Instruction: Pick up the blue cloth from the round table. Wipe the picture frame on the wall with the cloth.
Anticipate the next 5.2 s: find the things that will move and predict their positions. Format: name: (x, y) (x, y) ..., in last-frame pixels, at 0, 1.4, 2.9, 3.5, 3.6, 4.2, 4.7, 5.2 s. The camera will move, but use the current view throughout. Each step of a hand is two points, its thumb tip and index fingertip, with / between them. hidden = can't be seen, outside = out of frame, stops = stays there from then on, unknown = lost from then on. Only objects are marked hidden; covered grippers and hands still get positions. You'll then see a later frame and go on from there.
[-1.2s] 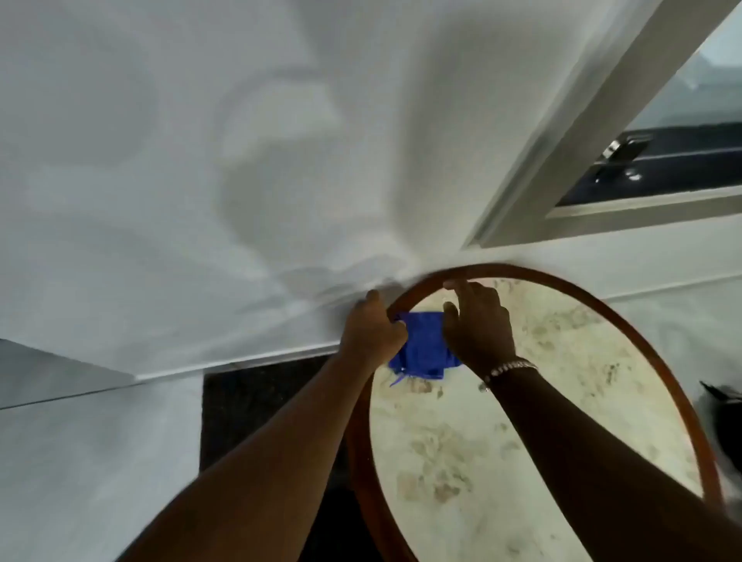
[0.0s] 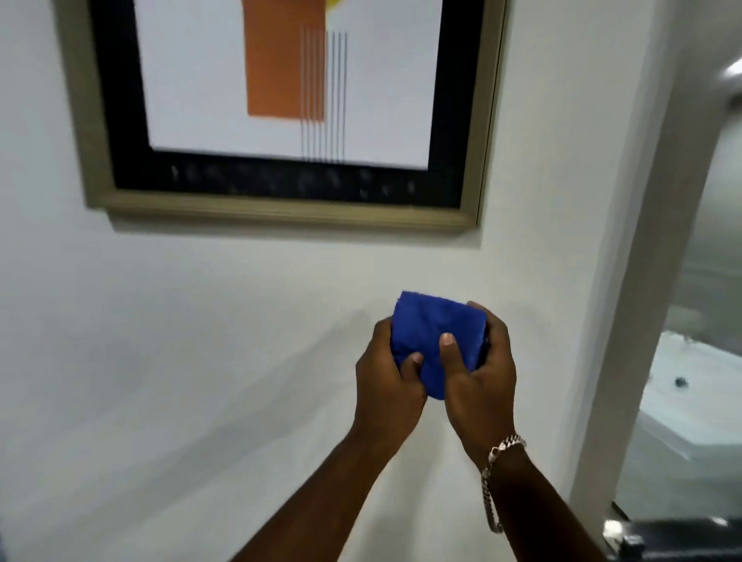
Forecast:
folded blue cloth: (437, 336) (415, 221) (382, 220) (358, 211) (346, 213) (303, 214) (273, 204) (244, 201)
left hand: (414, 358)/(414, 328) (329, 116)/(328, 33) (299, 117)/(287, 20) (284, 104)/(271, 4) (282, 106)/(271, 7) (257, 116)/(253, 22) (244, 96)/outside (229, 111)/(221, 13)
right hand: (446, 337)/(467, 309) (386, 233)/(406, 193) (352, 217)/(383, 194) (327, 209)/(360, 190) (317, 210)/(350, 191) (274, 207)/(309, 191) (237, 203)/(269, 188) (213, 197)/(249, 185)

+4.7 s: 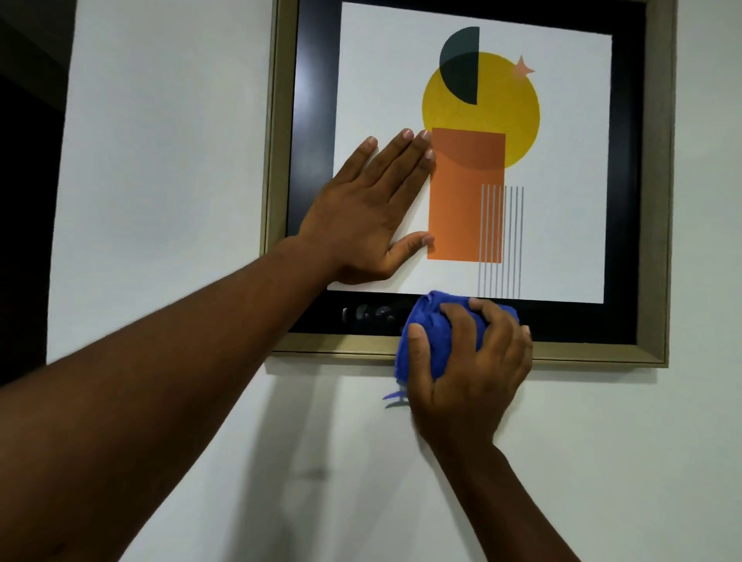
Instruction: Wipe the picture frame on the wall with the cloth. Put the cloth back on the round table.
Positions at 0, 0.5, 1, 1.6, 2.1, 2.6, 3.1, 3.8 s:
folded blue cloth: (454, 338) (423, 336) (407, 351) (375, 345) (394, 356) (403, 360) (546, 510) outside
left hand: (429, 230)/(424, 145) (411, 244)/(414, 158) (401, 247)/(407, 169) (399, 236)/(404, 159) (370, 248)/(373, 173) (403, 377)/(362, 348) (505, 534)/(489, 492) outside
right hand: (415, 338)/(443, 318) (392, 333)/(421, 316) (373, 340)/(400, 321) (340, 334)/(366, 317) (353, 373)/(380, 326) (421, 379)/(420, 321) (571, 514)/(600, 464) outside

